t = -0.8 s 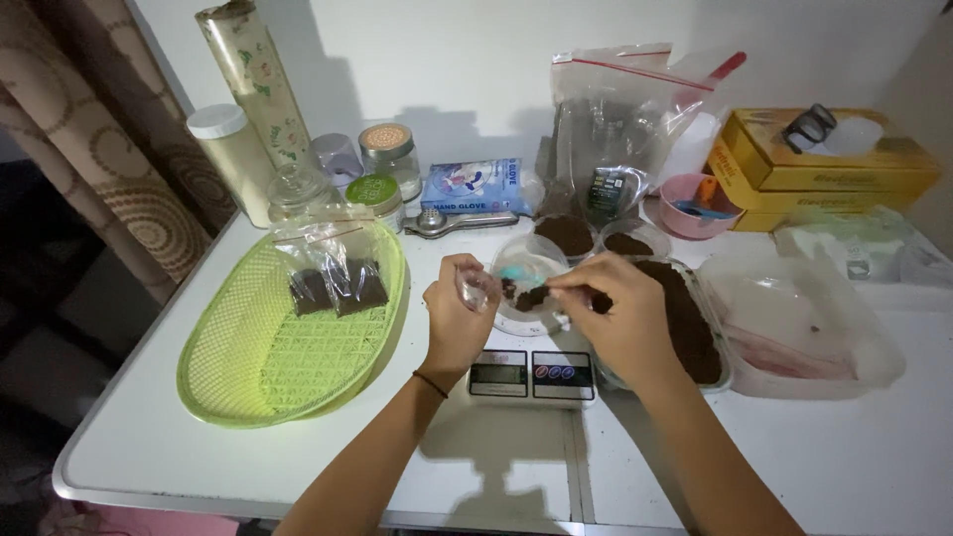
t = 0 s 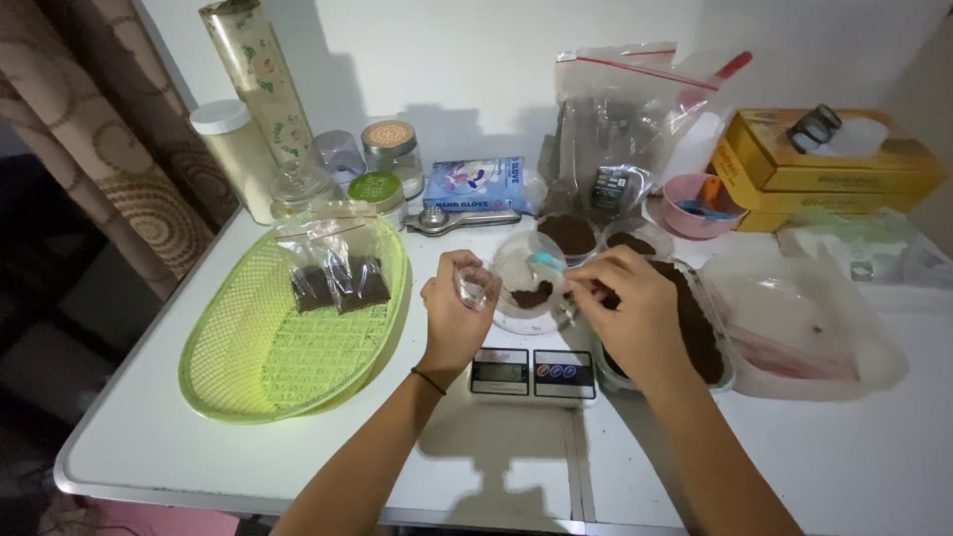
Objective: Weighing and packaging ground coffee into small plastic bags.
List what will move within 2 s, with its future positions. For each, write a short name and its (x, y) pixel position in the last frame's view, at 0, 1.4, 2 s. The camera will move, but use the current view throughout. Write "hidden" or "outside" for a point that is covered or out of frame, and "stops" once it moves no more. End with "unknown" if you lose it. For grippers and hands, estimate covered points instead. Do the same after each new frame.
small blue plastic spoon: (552, 264) (551, 275) (554, 294)

